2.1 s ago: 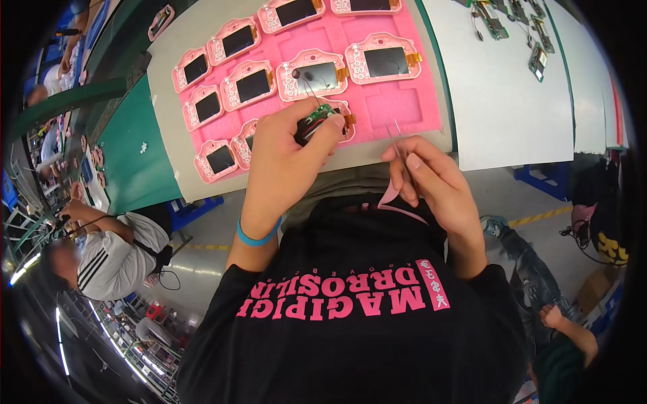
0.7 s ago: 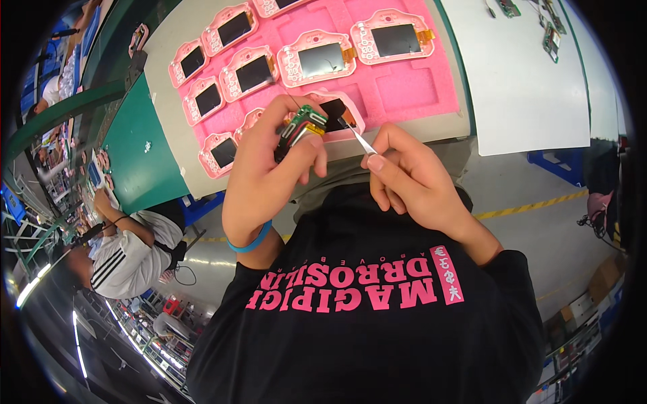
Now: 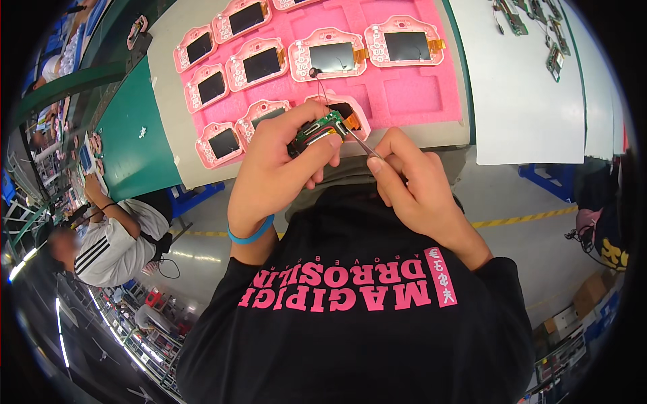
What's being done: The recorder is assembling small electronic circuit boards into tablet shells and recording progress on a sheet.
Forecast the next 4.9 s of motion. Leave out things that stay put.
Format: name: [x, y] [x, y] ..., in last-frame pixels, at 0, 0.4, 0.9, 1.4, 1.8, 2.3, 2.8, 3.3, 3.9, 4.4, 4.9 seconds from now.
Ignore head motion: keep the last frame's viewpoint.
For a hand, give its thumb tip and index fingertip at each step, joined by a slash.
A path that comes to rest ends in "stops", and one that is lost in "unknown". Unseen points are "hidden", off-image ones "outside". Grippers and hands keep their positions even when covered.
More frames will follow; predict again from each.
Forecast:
metal tweezers: [368, 150] [373, 152] [364, 147] [368, 116] [379, 135] [380, 118] [453, 124] [503, 112] [489, 95] [492, 108] [557, 54]
green circuit board with battery: [317, 131] [323, 130] [346, 139] [343, 108] [352, 128] [356, 119] [206, 34] outside hidden hidden hidden
pink tablet shell with screen: [340, 118] [341, 120] [348, 103] [343, 100] [348, 117] [354, 117] [176, 43] outside outside [138, 10] [138, 10]
left hand: [333, 142]/[342, 129] [340, 136]/[345, 125] [350, 112]/[369, 96] [317, 135]/[323, 78] [328, 144]/[329, 97] [344, 145]/[334, 99] [205, 59]/[187, 32] outside outside outside outside
right hand: [375, 168]/[380, 168] [379, 169]/[386, 169] [378, 145]/[362, 123] [384, 122]/[366, 96] [393, 137]/[372, 112] [387, 126]/[375, 102] [431, 123]/[436, 116] [481, 106]/[481, 105] [478, 97]/[478, 97] [479, 102]/[479, 102] [550, 41]/[538, 40]

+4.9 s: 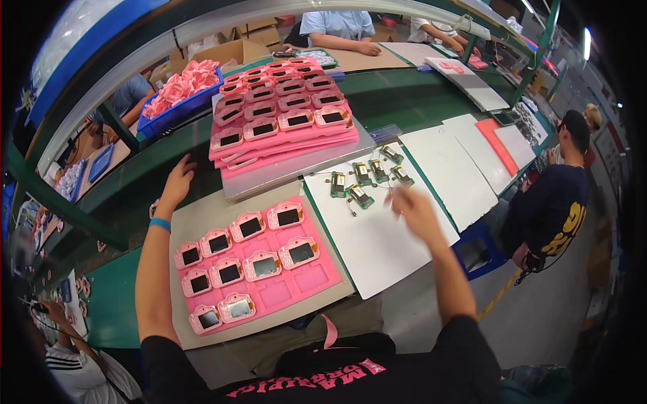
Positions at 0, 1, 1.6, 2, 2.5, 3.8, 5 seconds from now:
metal tweezers: [398, 197] hidden [427, 145] [412, 202] [365, 283] [280, 321] [266, 330]
green circuit board with battery: [402, 201] [402, 201] [402, 201] [407, 201] [342, 304] [239, 298] [229, 299]
empty pink foam tray: [271, 128] [377, 101] [424, 91] [424, 91] [424, 91] hidden hidden
left hand: [189, 174]/[188, 155] [144, 313]/[143, 302] [205, 322]/[205, 310] [283, 339]/[290, 329] [335, 329]/[343, 313] [253, 301]/[243, 293] [241, 304]/[234, 289]
right hand: [390, 194]/[384, 199] [411, 88]/[414, 93] [420, 148]/[422, 154] [402, 216]/[404, 192] [354, 305]/[349, 261] [283, 324]/[274, 326] [261, 322]/[256, 329]

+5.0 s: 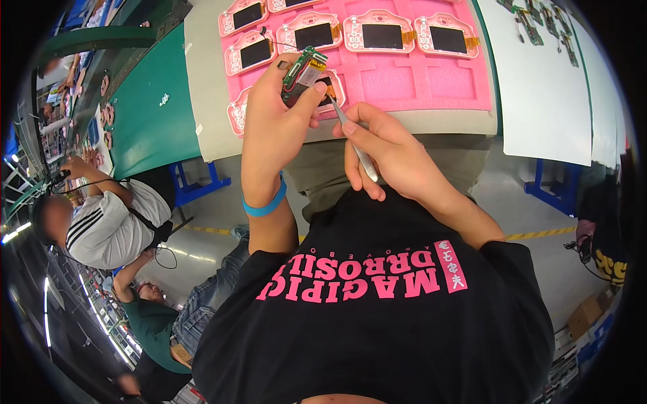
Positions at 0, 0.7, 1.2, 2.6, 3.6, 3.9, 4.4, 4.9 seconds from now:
metal tweezers: [352, 138] [351, 125] [355, 128] [362, 123] [366, 123] stops
green circuit board with battery: [303, 76] [304, 110] [311, 107] [316, 108] stops
left hand: [321, 88]/[313, 64] [314, 112]/[320, 99] [321, 112]/[329, 100] [328, 112]/[333, 104] [331, 115]/[335, 105] stops
right hand: [348, 124]/[336, 134] [357, 140]/[356, 142] [365, 140]/[367, 142] [371, 139]/[370, 143] [374, 141]/[377, 141] [374, 142]/[378, 141] [374, 145]/[378, 143] [376, 141]/[380, 138]

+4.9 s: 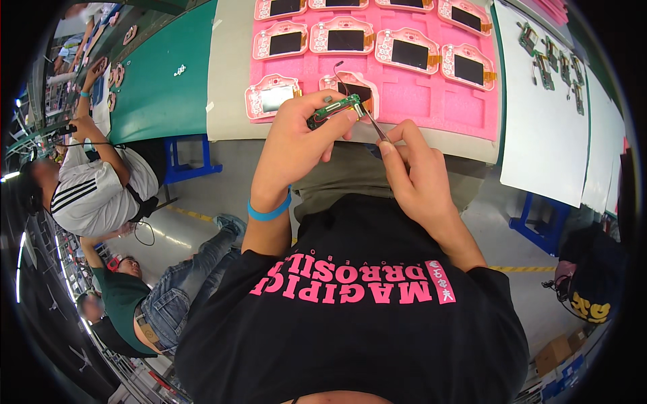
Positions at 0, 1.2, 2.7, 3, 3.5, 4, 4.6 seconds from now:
metal tweezers: [380, 132] [379, 135] [438, 140] [402, 141] [409, 115] [417, 110] [521, 113]
green circuit board with battery: [336, 110] [335, 113] [383, 113] [392, 120] [397, 103] [394, 96] outside
pink tablet shell with screen: [352, 96] [351, 99] [396, 97] [403, 99] [399, 101] [397, 95] outside
left hand: [347, 115]/[353, 114] [348, 119]/[354, 115] [363, 79]/[388, 93] [368, 82]/[398, 93] [381, 119]/[389, 71] [387, 129]/[383, 81] outside
right hand: [384, 151]/[388, 148] [384, 154]/[388, 151] [428, 148]/[425, 137] [398, 137]/[390, 114] [412, 125]/[406, 98] [412, 124]/[410, 94] [510, 118]/[509, 108]

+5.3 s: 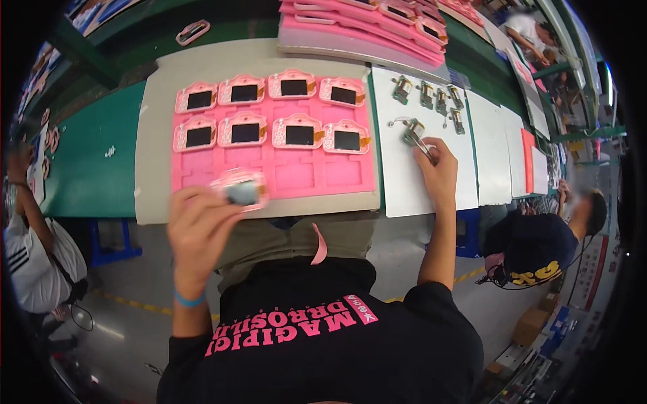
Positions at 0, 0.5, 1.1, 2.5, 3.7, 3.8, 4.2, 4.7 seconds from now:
metal tweezers: [426, 150] [353, 256] [339, 218] [313, 207] [312, 211] [313, 212] [355, 207] [328, 200]
green circuit board with battery: [414, 132] [338, 210] [282, 169] [281, 161] [292, 190] [295, 190] [335, 187] [320, 189]
pink tablet shell with screen: [241, 191] [295, 176] [295, 176] [295, 176] [301, 184] [301, 184] [331, 181] [319, 187]
left hand: [236, 213]/[235, 207] [332, 236]/[339, 225] [284, 170]/[284, 183] [289, 177]/[285, 159] [293, 203]/[297, 193] [297, 202]/[299, 197] [319, 187]/[321, 181] [302, 207]/[301, 169]
right hand: [415, 151]/[419, 143] [336, 243]/[343, 228] [337, 219]/[323, 221] [314, 208]/[306, 218] [315, 224]/[318, 226] [317, 225]/[319, 228] [356, 220]/[351, 217] [331, 199]/[321, 182]

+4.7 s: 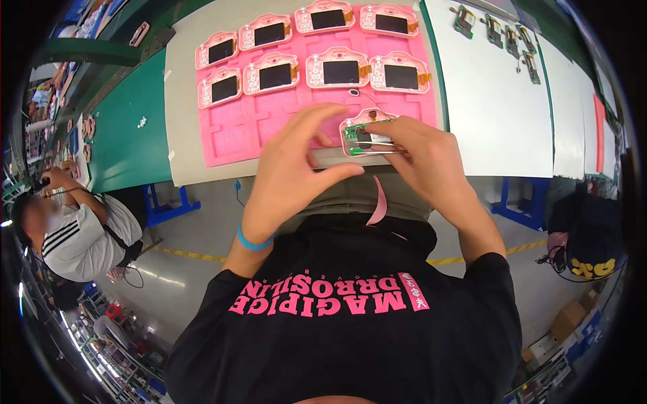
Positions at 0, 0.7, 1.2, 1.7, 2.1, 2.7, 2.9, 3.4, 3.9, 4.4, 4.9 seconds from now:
metal tweezers: [384, 149] [452, 134] [485, 112] [483, 54] [439, 183] [416, 125] [396, 162] [428, 169] [399, 170] [395, 165] [394, 164]
green circuit board with battery: [368, 136] [301, 89] outside outside stops
pink tablet shell with screen: [370, 134] [304, 91] outside outside stops
green circuit board with battery: [464, 21] [464, 21] [464, 21] [464, 34] [416, 133] [330, 131] [327, 141] [409, 120] [387, 110] [388, 110] [382, 115]
pink tablet shell with screen: [399, 75] [399, 75] [399, 75] [399, 75] [399, 75] [397, 93] [384, 134] [388, 135] stops
left hand: [351, 158]/[348, 112] [293, 131]/[281, 75] outside [419, 187]/[427, 166] [418, 144]/[429, 124] [342, 141]/[350, 144] [340, 147]/[347, 157] [410, 138]/[397, 125] [389, 131]/[386, 113] [390, 129]/[387, 107] [383, 133]/[378, 111]
right hand: [388, 148]/[376, 127] [422, 143]/[424, 118] [462, 106]/[462, 90] [468, 54]/[474, 45] [421, 173]/[427, 157] [402, 126]/[399, 109] [394, 165]/[394, 149] [426, 178]/[416, 180] [399, 177]/[390, 182] [395, 173]/[387, 178] [391, 175]/[391, 181]

